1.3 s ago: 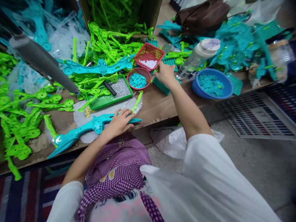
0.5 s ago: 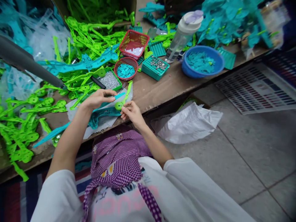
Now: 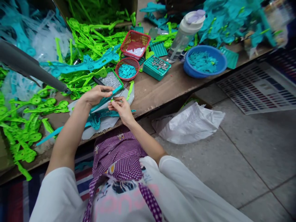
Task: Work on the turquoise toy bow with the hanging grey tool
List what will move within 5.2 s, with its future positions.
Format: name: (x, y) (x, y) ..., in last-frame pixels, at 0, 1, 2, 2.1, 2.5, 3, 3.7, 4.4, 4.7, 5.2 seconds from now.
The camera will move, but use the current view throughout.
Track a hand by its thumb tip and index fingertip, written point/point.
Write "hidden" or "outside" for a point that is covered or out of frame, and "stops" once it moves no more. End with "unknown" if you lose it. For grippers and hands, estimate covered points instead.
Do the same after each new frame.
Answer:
turquoise toy bow: (92, 111) (92, 111) (90, 117) (88, 118) (92, 121) (89, 122) (92, 124) (93, 124) stops
small round green plastic piece: (112, 101) (112, 99) (122, 103) (117, 109) hidden hidden hidden hidden hidden hidden
left hand: (115, 96)/(115, 92) (112, 95)/(113, 91) (103, 108)/(101, 95) (83, 121)/(80, 108) (68, 145)/(66, 132) (61, 150)/(62, 134) (66, 150)/(65, 136) (69, 152)/(65, 136) (82, 135)/(79, 125) (87, 130)/(85, 124)
right hand: (111, 100)/(115, 100) (112, 98)/(114, 98) (115, 105)/(118, 102) (117, 107)/(119, 104) (126, 101)/(125, 106) (122, 105)/(126, 102) (126, 112)/(129, 109) (126, 114)/(129, 111) (126, 117)/(123, 110) (125, 114)/(125, 111)

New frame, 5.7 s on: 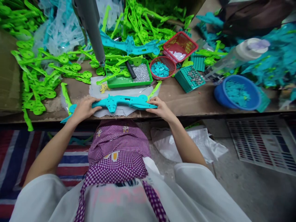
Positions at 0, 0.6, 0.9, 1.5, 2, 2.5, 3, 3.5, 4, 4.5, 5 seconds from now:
grey electric screwdriver: (92, 30) (92, 30) (92, 30) (92, 30) (92, 30) (92, 30) (118, 28) (129, 40) (129, 37) (113, 64) (105, 73)
left hand: (102, 106)/(100, 100) (102, 108)/(101, 102) (102, 108)/(101, 102) (107, 109)/(106, 103) stops
right hand: (146, 110)/(144, 104) (143, 109)/(146, 109) (147, 112)/(148, 108) (114, 113)/(109, 104) (115, 112)/(111, 104) (113, 84)/(109, 74) (105, 33)/(109, 46) (117, 41)/(118, 50) (121, 33)/(120, 47) (95, 72)/(98, 77) (90, 80)/(100, 88)

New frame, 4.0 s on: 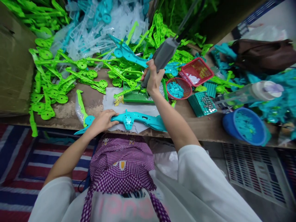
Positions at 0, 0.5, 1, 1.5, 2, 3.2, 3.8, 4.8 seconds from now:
grey electric screwdriver: (160, 60) (149, 89) (133, 90) (176, 64) (155, 60) (157, 103) (148, 99) (122, 28)
left hand: (118, 122)/(119, 116) (118, 122)/(119, 117) (118, 122)/(118, 117) (118, 122)/(119, 116) (120, 122)/(120, 115) (120, 122)/(119, 115) (120, 122)/(119, 114) (158, 131)/(163, 118)
right hand: (155, 57)/(147, 66) (129, 98)/(124, 97) (117, 101)/(121, 106) (155, 73)/(143, 77) (144, 61)/(139, 68) (145, 118)/(135, 112) (137, 113)/(132, 112) (169, 131)/(167, 127)

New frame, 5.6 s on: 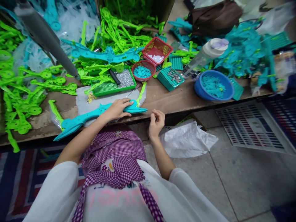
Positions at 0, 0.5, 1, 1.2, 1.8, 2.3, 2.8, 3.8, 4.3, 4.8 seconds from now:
turquoise toy bow: (102, 112) (102, 110) (102, 112) (104, 112) (105, 110) (108, 108) stops
grey electric screwdriver: (46, 39) (46, 39) (46, 39) (46, 39) (46, 39) (46, 39) (46, 39) (9, 45) (86, 51) (94, 54)
left hand: (131, 116)/(134, 103) (131, 116)/(134, 103) (71, 131)/(66, 129) (55, 132)/(56, 130) (69, 116)/(71, 119) (69, 116)/(74, 119) (77, 116)/(76, 117) (74, 115)/(75, 116) stops
right hand: (153, 113)/(150, 110) (141, 108)/(138, 105) (106, 118)/(103, 110) (107, 118)/(104, 110) (97, 116)/(98, 109) (85, 124)/(79, 112) (81, 119)/(82, 108) (21, 55)/(36, 57) (81, 50)/(86, 64) (91, 58)/(90, 63)

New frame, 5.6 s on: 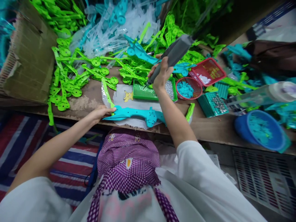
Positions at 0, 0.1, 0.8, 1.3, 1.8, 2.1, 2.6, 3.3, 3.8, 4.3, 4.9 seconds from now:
grey electric screwdriver: (172, 57) (183, 55) (124, 82) (125, 80) (180, 68) (175, 59) (163, 57) (164, 56) (127, 87) (118, 94) (113, 94)
left hand: (119, 110)/(116, 110) (119, 110)/(116, 110) (118, 109)/(116, 110) (118, 109)/(115, 111) (109, 115)/(106, 106) (110, 113)/(108, 109) (111, 114)/(107, 112) (111, 114)/(104, 117) stops
right hand: (172, 56)/(157, 58) (183, 56)/(162, 59) (108, 93)/(111, 98) (113, 88)/(112, 94) (171, 71)/(154, 74) (162, 61)/(151, 68) (156, 56)/(147, 64) (158, 53)/(148, 61) (105, 99)/(99, 99) (97, 108)/(99, 106) (95, 106)/(101, 107)

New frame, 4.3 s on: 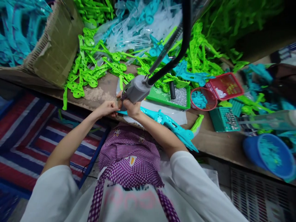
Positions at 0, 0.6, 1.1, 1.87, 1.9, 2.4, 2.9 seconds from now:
grey electric screwdriver: (136, 91) (131, 90) (195, 64) (194, 64) (199, 62) (172, 85) (155, 91)
left hand: (121, 109)/(116, 109) (122, 109)/(116, 110) (121, 111)/(118, 108) (120, 116)/(115, 110) (120, 117)/(115, 110) (140, 115)/(139, 106) (140, 114)/(139, 103)
right hand: (116, 99)/(116, 98) (117, 97)/(118, 100) (188, 64)/(173, 69) (193, 62)/(176, 65) (197, 60)/(178, 63) (158, 93)/(144, 92) (138, 99)/(137, 96)

